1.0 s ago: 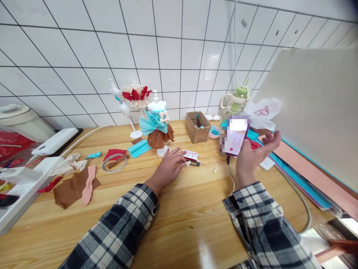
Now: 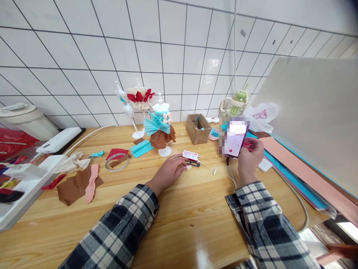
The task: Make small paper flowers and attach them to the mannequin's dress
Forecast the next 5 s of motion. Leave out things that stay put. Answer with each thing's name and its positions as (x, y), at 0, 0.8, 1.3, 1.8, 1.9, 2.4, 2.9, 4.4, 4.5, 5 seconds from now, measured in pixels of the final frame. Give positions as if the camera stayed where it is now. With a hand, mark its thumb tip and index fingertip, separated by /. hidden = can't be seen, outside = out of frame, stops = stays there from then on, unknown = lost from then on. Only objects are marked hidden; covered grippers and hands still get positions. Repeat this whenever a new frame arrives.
small cream paper flower: (189, 168) (189, 168) (189, 168) (189, 168) (189, 168) (189, 168) (189, 168) (172, 202) (172, 204) (168, 214)
left hand: (186, 167)/(188, 168) (192, 173)/(193, 175) (192, 172)/(193, 174) (192, 171)/(192, 174) (192, 172)/(193, 174) (182, 189)/(184, 192) (171, 201)/(175, 203) (169, 203)/(169, 204) (168, 203)/(169, 205) (167, 212)/(168, 216)
right hand: (242, 149)/(246, 139) (200, 160)/(200, 162) (200, 161)/(200, 163) (202, 151)/(200, 154) (206, 148)/(200, 147) (199, 161)/(202, 145) (219, 165)/(216, 152) (168, 190)/(165, 191) (168, 191)/(164, 192) (170, 191)/(168, 193)

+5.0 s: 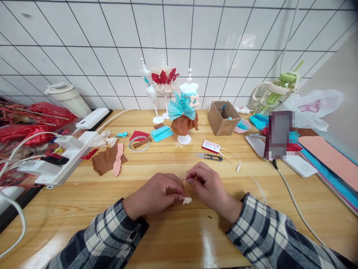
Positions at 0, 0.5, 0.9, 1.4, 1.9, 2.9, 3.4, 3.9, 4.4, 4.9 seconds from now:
small cream paper flower: (187, 200) (190, 197) (187, 202) (186, 202) (187, 203) (187, 177) (186, 180) (185, 178) (181, 166) (185, 170)
left hand: (186, 199)/(186, 202) (186, 197)/(189, 200) (185, 200)/(186, 203) (184, 202)/(185, 204) (184, 203)/(184, 204) (183, 180)/(185, 181) (184, 178)/(186, 180) (185, 180)/(185, 182) (179, 171)/(178, 173) (182, 175)/(182, 178)
right hand: (190, 178)/(187, 180) (188, 185)/(183, 185) (189, 184)/(184, 186) (197, 168)/(189, 161) (185, 189)/(181, 188) (182, 183)/(209, 146) (187, 176)/(214, 144) (188, 176)/(216, 143) (182, 182)/(182, 180) (184, 177)/(195, 168)

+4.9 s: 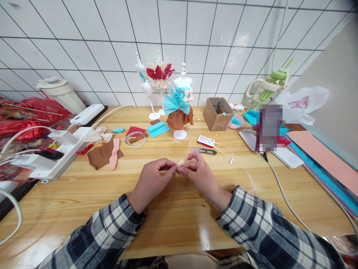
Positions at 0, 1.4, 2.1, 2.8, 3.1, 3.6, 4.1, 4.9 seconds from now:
small cream paper flower: (180, 163) (179, 165) (184, 181) (180, 160) (186, 179) (185, 186) (184, 178) (183, 164)
left hand: (177, 167)/(177, 170) (174, 166)/(175, 166) (177, 180)/(179, 182) (177, 165)/(176, 165) (179, 177)/(183, 180) (179, 184)/(181, 187) (178, 180)/(176, 184) (181, 167)/(180, 170)
right hand: (179, 169)/(189, 160) (180, 171)/(179, 170) (185, 174)/(184, 175) (179, 167)/(179, 169) (184, 176)/(184, 176) (184, 179)/(184, 181) (189, 176)/(187, 179) (183, 167)/(184, 167)

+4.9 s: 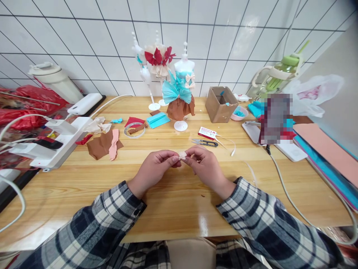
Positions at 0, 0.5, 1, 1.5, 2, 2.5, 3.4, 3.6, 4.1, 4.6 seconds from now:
small cream paper flower: (182, 155) (182, 157) (181, 161) (180, 162) (182, 158) (181, 159) (180, 155) (180, 155) (180, 166) (180, 162)
left hand: (181, 158)/(180, 161) (181, 161)/(181, 168) (175, 154)/(183, 161) (182, 163)/(181, 165) (181, 161)/(180, 164) (182, 160)/(181, 162) (182, 159)/(182, 156) (181, 160)/(179, 165) (182, 169)/(179, 174) (180, 165)/(179, 167)
right hand: (183, 158)/(184, 159) (182, 162)/(182, 158) (180, 162)/(184, 160) (183, 162)/(181, 161) (182, 160)/(183, 159) (182, 159)/(182, 152) (183, 157)/(183, 158) (181, 162)/(182, 141) (181, 166)/(178, 164) (182, 163)/(182, 162)

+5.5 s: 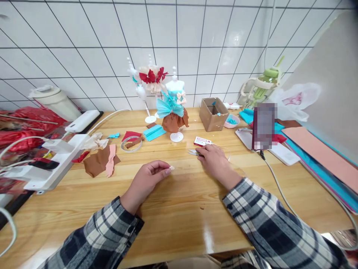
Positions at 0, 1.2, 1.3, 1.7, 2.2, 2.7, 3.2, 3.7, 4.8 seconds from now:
small cream paper flower: (171, 168) (175, 170) (175, 170) (176, 172) (177, 172) (177, 173) (175, 169) (178, 172) (177, 166)
black thread snips: (196, 153) (179, 170) (179, 170) hidden hidden hidden (194, 159) (193, 167) (196, 162)
left hand: (172, 170)/(169, 169) (174, 173)/(172, 171) (175, 173)/(173, 172) (176, 174)/(174, 174) (177, 175)/(175, 174) (176, 175)/(175, 174) (176, 172)/(176, 172) (179, 175)/(181, 177) (179, 174)/(179, 165)
right hand: (201, 157)/(197, 151) (181, 173)/(180, 178) (180, 173)/(180, 178) (179, 174)/(180, 179) (179, 175)/(180, 179) (178, 175)/(181, 181) (186, 162)/(185, 163) (180, 174)/(180, 173) (183, 164)/(183, 166)

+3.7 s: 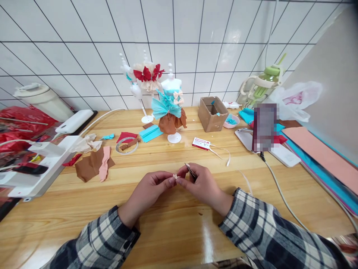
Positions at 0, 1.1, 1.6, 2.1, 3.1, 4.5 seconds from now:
left hand: (177, 180)/(178, 182) (177, 179)/(176, 169) (176, 177)/(173, 176) (176, 181)/(175, 181) stops
right hand: (177, 179)/(178, 178) (180, 168)/(181, 170) (178, 177)/(176, 168) (178, 178)/(179, 177) (177, 178)/(178, 182) (175, 178)/(177, 187)

